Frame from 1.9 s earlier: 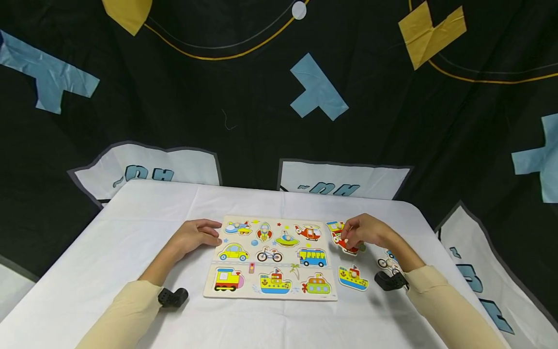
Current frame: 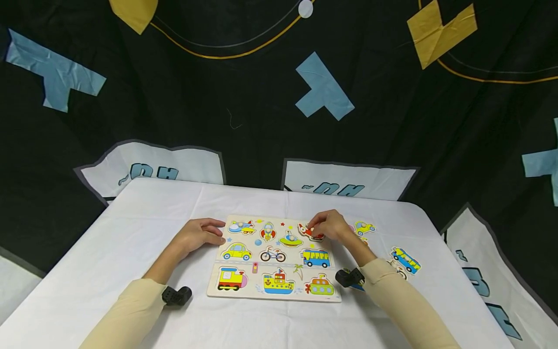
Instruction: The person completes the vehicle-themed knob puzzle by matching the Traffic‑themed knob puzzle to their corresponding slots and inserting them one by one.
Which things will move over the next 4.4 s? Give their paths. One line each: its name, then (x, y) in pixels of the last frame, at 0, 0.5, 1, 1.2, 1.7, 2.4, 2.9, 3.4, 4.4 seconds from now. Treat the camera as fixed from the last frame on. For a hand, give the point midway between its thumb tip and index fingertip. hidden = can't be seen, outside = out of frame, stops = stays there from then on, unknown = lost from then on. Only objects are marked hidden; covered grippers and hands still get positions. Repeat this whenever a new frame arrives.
right hand: (304, 229) (303, 230) (303, 230) (303, 230) (303, 231) (305, 229) (329, 217) (349, 214) (355, 224)

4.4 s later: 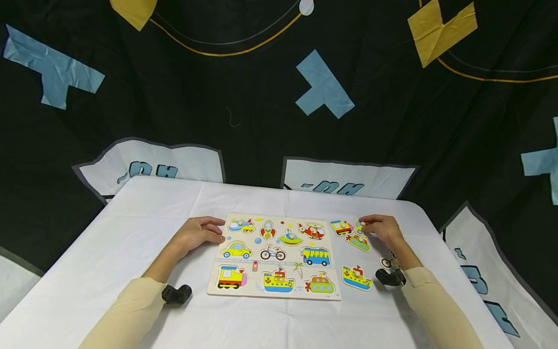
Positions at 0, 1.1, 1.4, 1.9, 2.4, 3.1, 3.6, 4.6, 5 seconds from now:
yellow car puzzle piece: (361, 227) (360, 228) (361, 226) (356, 223) (338, 224) (306, 227) (283, 232) (244, 248) (237, 251)
right hand: (354, 223) (355, 222) (357, 221) (350, 218) (332, 219) (301, 223) (279, 228) (242, 245) (234, 247)

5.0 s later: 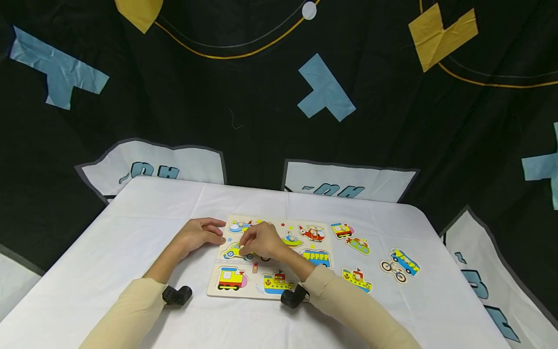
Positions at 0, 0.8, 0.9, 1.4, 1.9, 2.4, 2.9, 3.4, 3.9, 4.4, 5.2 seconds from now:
right hand: (235, 249) (231, 250) (231, 250) (230, 250) (231, 248) (248, 238) (276, 230) (308, 225) (338, 227) (365, 240) (381, 261)

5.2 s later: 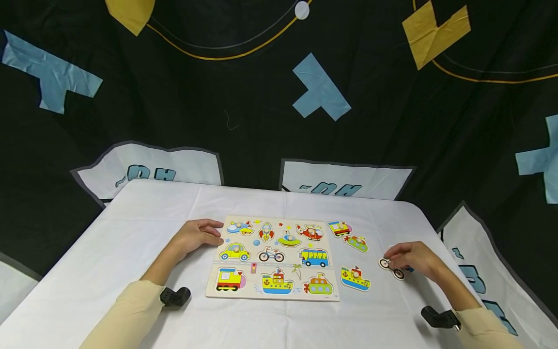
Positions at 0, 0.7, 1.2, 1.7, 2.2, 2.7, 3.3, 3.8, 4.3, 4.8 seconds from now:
bicycle puzzle piece: (391, 268) (392, 268) (392, 268) (389, 264) (377, 255) (362, 247) (336, 238) (313, 239) (293, 244) (278, 249)
right hand: (379, 259) (379, 263) (379, 264) (377, 258) (364, 250) (350, 244) (323, 235) (303, 238) (283, 243) (269, 249)

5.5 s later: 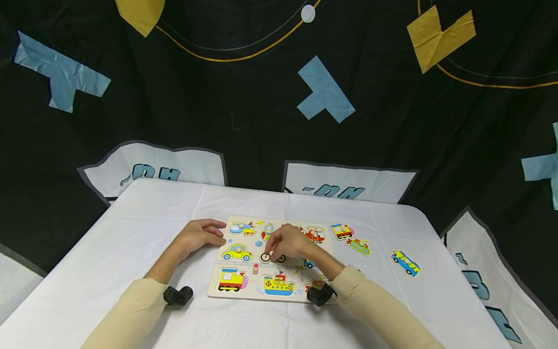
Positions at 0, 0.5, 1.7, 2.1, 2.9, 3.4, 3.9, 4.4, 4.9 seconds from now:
right hand: (263, 255) (263, 256) (277, 243) (290, 240) (326, 241) (355, 240) (373, 244) (388, 250) (394, 256)

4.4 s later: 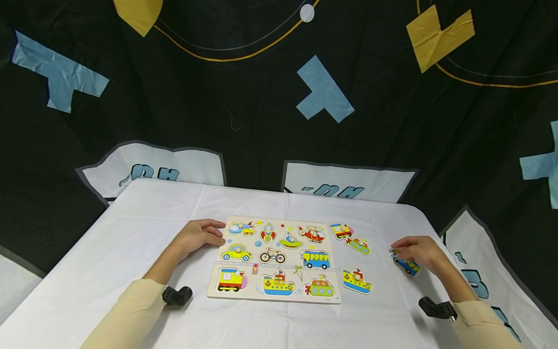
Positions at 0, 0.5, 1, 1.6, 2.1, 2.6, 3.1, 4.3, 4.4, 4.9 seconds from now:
blue and yellow bus puzzle piece: (405, 262) (405, 262) (405, 261) (404, 261) (403, 261) (397, 256) (384, 248) (335, 253) (331, 254) (319, 258)
right hand: (387, 249) (393, 256) (393, 257) (394, 258) (394, 258) (389, 251) (374, 246) (326, 252) (322, 253) (311, 257)

